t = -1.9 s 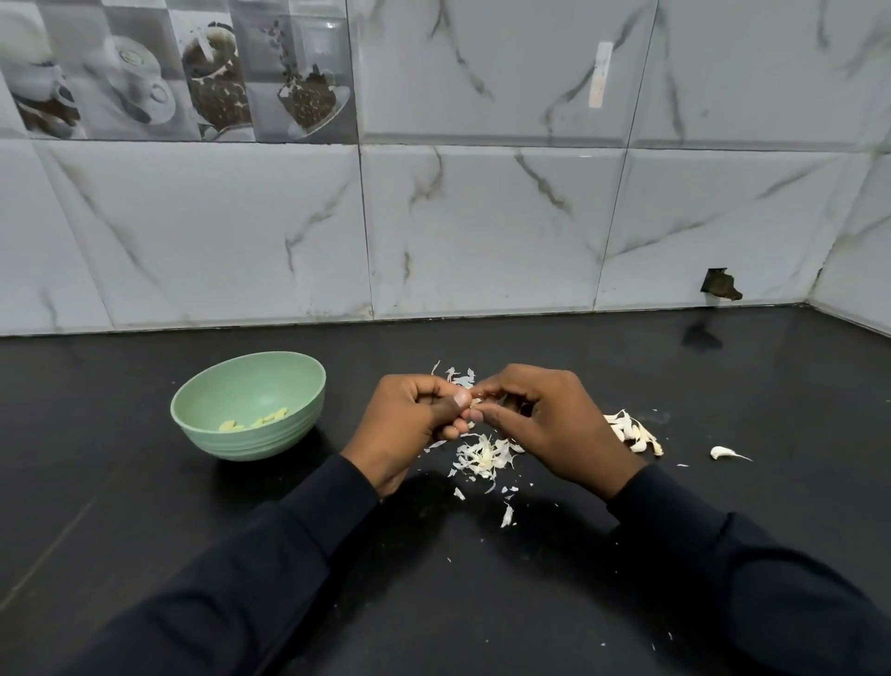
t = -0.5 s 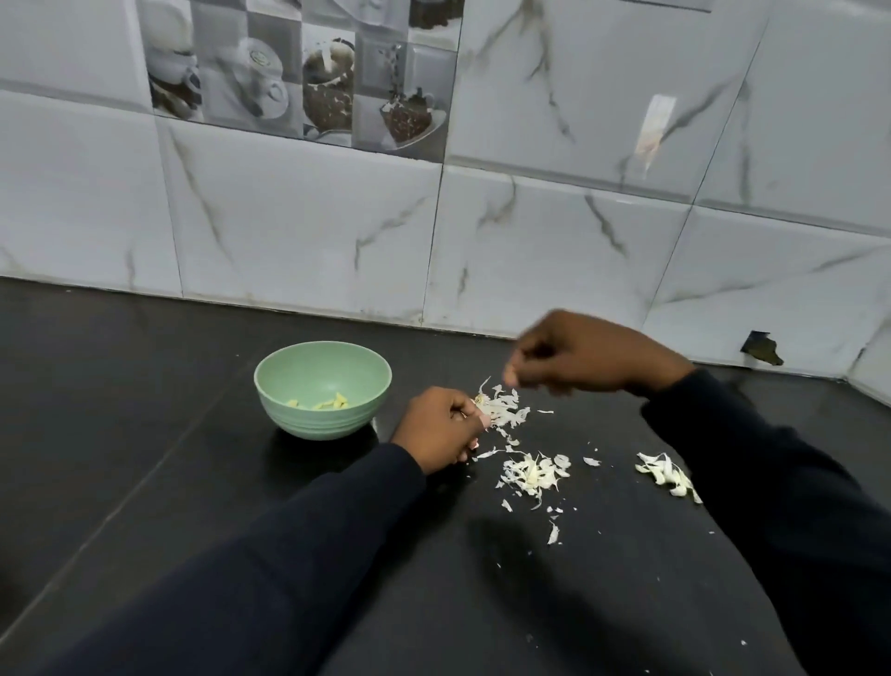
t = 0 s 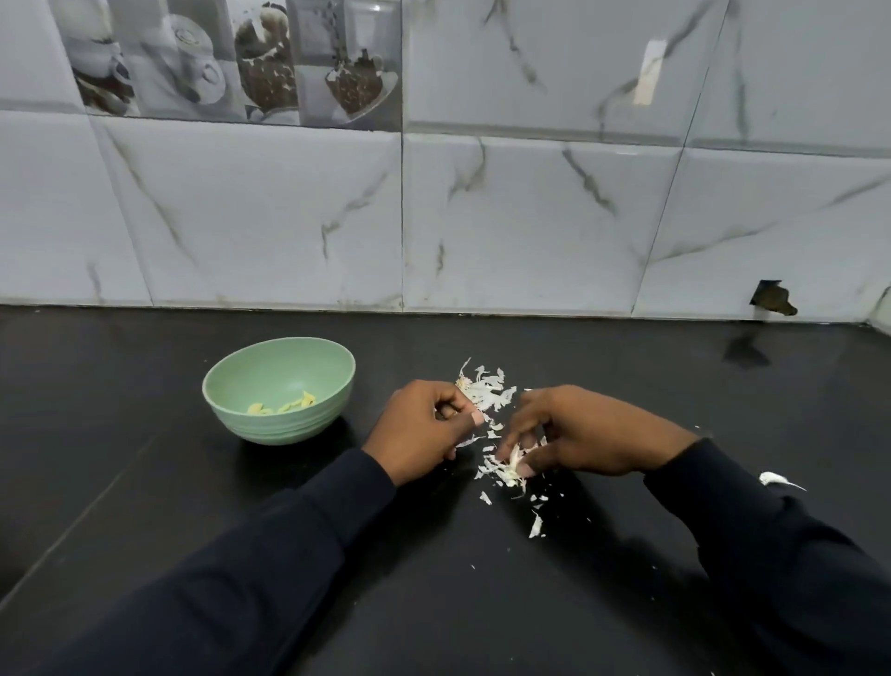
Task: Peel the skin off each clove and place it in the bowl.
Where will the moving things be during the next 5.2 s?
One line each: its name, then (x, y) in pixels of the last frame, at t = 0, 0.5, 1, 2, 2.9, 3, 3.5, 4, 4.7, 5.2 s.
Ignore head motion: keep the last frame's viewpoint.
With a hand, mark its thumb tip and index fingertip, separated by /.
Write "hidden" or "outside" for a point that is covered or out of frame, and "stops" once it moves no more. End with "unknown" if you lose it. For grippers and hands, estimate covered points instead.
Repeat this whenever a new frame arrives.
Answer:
pale yellow garlic clove: hidden (526, 454) (522, 431) (500, 394) (507, 399) (510, 398) (511, 384) (512, 388) (496, 383) (493, 395)
left hand: (478, 415)/(471, 424) (504, 444)/(500, 442) (507, 430)/(496, 431) (500, 402)/(500, 392) (498, 394)/(500, 396) (498, 394)/(500, 395) (500, 385)/(503, 379) (506, 389)/(515, 391) (480, 370)/(496, 377) (481, 387)/(492, 390)
right hand: (516, 470)/(497, 453) (532, 448)/(526, 447) (526, 433)/(526, 432) (518, 392)/(521, 406) (520, 385)/(532, 408) (523, 383)/(531, 408) (524, 384)/(522, 400) (523, 381)/(520, 402) (522, 391)/(529, 414) (517, 430)/(542, 441)

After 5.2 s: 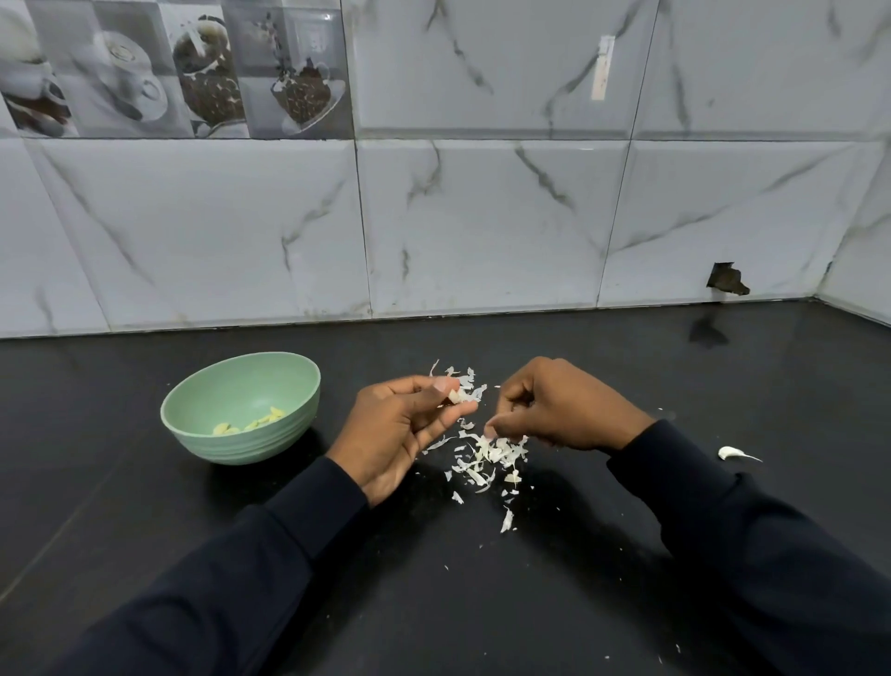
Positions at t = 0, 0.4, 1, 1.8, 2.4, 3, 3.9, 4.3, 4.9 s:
left hand: (445, 387)/(457, 390) (459, 395)/(463, 398) (463, 403)/(464, 407) (467, 403)/(464, 393) (461, 388)/(468, 373) (467, 388)/(468, 377) (460, 394)/(460, 379) (464, 399)/(465, 385) (466, 388)/(465, 374)
right hand: (484, 428)/(508, 436) (500, 405)/(479, 421) (469, 405)/(470, 416) (470, 389)/(475, 404) (482, 385)/(483, 400) (476, 386)/(478, 400) (480, 397)/(474, 398) (475, 398)/(476, 409) (479, 385)/(482, 403)

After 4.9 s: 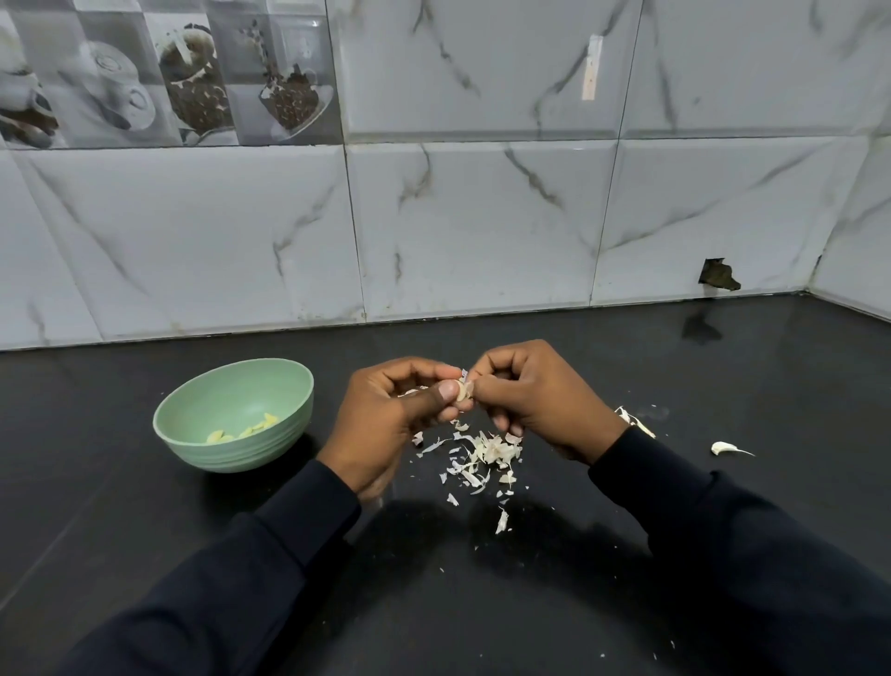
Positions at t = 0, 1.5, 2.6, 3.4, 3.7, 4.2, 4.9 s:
small white garlic clove: hidden hidden hidden (585, 414) (517, 394) (452, 406) (458, 404)
left hand: (458, 390)/(457, 377) (445, 409)/(446, 413) (453, 419)/(450, 427) (450, 418)/(445, 432) (459, 412)/(457, 409) (448, 407)/(450, 406) (448, 406)/(456, 412)
right hand: (471, 387)/(475, 405) (475, 376)/(467, 376) (558, 351)/(556, 360) (593, 411)/(598, 418) (519, 397)/(528, 399) (461, 410)/(458, 396) (466, 400)/(487, 372)

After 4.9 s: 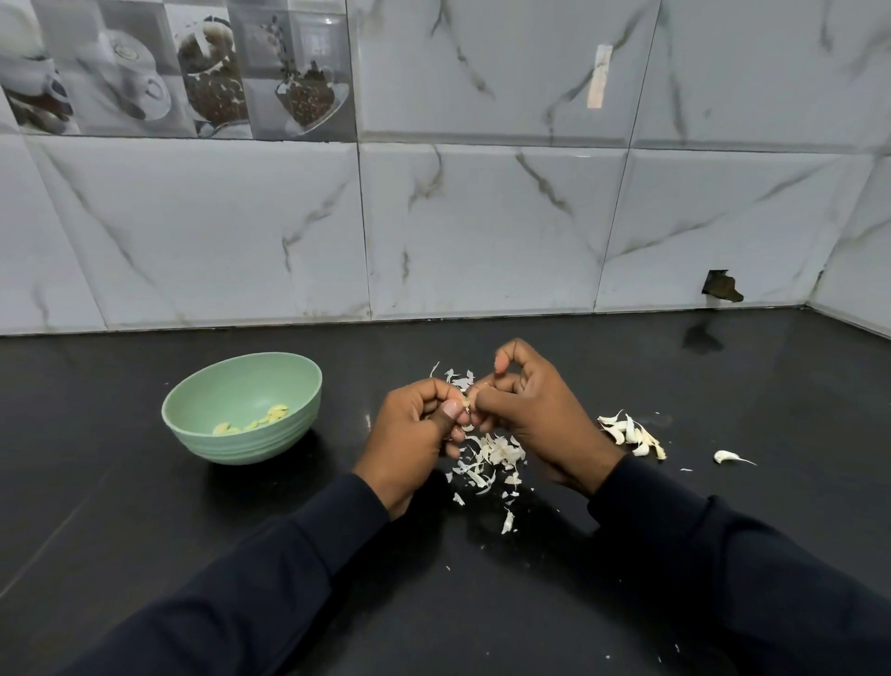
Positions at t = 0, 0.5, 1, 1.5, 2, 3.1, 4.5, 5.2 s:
left hand: (456, 405)/(465, 412) (459, 412)/(467, 410) (469, 401)/(474, 407) (460, 414)/(471, 416) (453, 412)/(459, 412) (471, 417)/(468, 417) (447, 407)/(461, 400) (458, 412)/(456, 405)
right hand: (475, 401)/(497, 373) (478, 396)/(502, 374) (478, 405)/(493, 386) (474, 400)/(499, 382) (485, 416)/(481, 425) (480, 410)/(489, 427) (482, 436)/(497, 438) (473, 410)/(471, 410)

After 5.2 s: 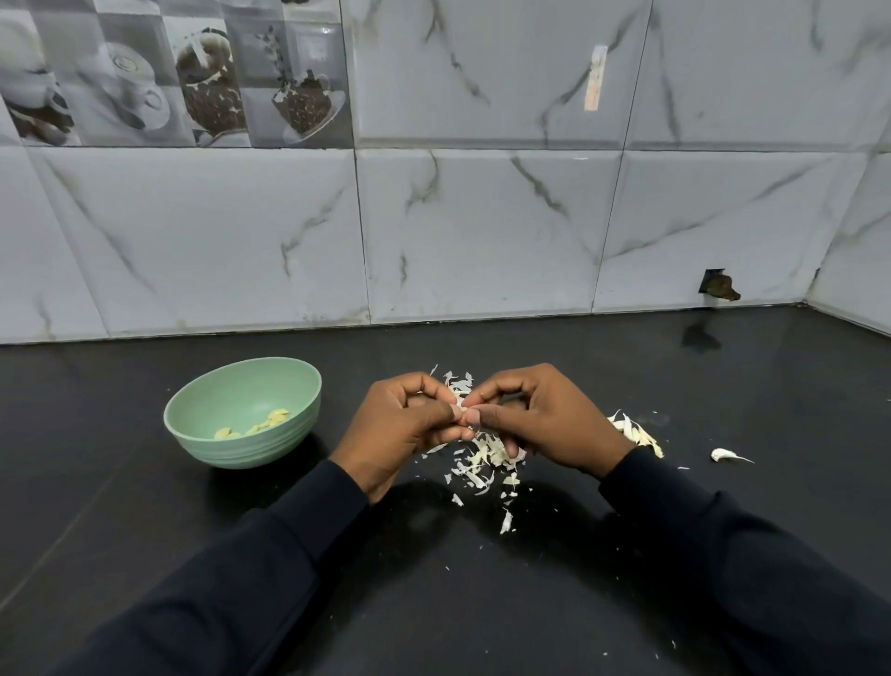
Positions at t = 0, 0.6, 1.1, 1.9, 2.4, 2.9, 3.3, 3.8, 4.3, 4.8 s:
small white garlic clove: (461, 410) (451, 382) (404, 350) (264, 342) hidden hidden hidden hidden hidden hidden
slender garlic clove: hidden hidden hidden hidden hidden hidden hidden hidden (606, 427) (490, 397)
pile of papery garlic skins: (486, 461) (486, 461) (486, 461) (486, 461) (486, 461) (473, 460) (454, 447) (464, 404) stops
left hand: (456, 414)/(453, 407) (466, 401)/(476, 410) (433, 419)/(436, 432) (438, 428)/(433, 443) (420, 408)/(422, 418) (391, 355)/(417, 396) (395, 351)/(423, 397) (394, 356)/(424, 400) (412, 369)/(429, 404) (465, 400)/(464, 403)
right hand: (470, 412)/(469, 411) (448, 379)/(445, 387) (406, 349)/(405, 358) (266, 338)/(277, 347) (326, 601)/(302, 675) (465, 419)/(436, 423) (491, 446)/(503, 512) (491, 348)/(485, 367) (614, 437)/(612, 430) (501, 402)/(492, 396)

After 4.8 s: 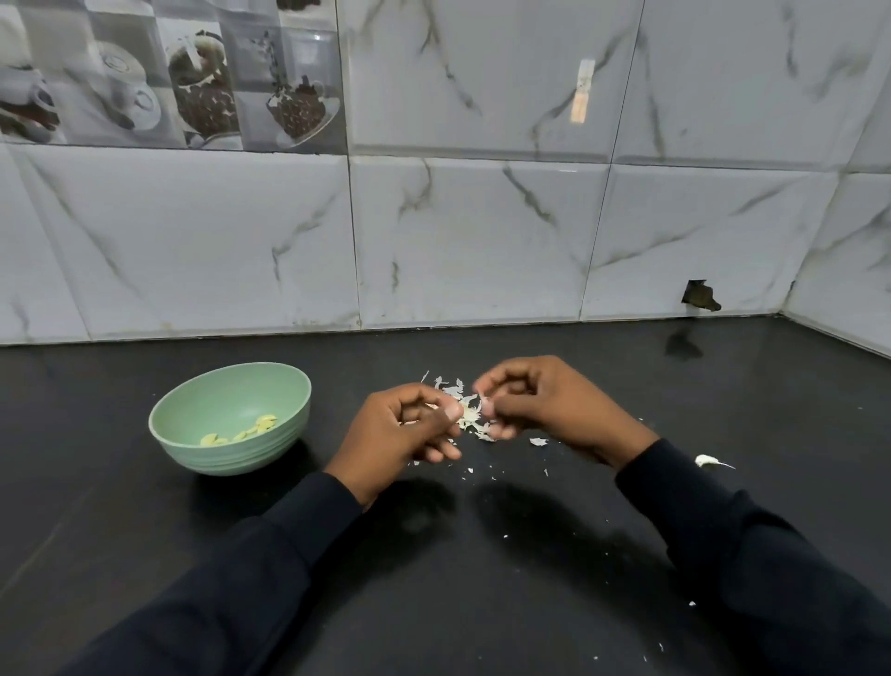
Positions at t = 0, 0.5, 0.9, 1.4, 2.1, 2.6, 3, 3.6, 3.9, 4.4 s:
slender garlic clove: (482, 404) (448, 417) (460, 422) (466, 417) (467, 400) (466, 402) (459, 407) (441, 403) (462, 416) (461, 418)
left hand: (458, 408)/(456, 410) (451, 428)/(448, 421) (457, 429)/(454, 426) (456, 424)/(460, 426) (457, 399)/(462, 404) (459, 405)/(465, 403) (451, 394)/(463, 407) (439, 394)/(444, 395) (459, 413)/(461, 417) (457, 413)/(456, 415)
right hand: (493, 410)/(484, 403) (462, 414)/(457, 419) (476, 424)/(476, 443) (473, 417)/(489, 434) (477, 401)/(467, 414) (477, 400)/(469, 419) (463, 399)/(469, 421) (475, 431)/(493, 446) (470, 417)/(464, 425) (466, 416)/(465, 430)

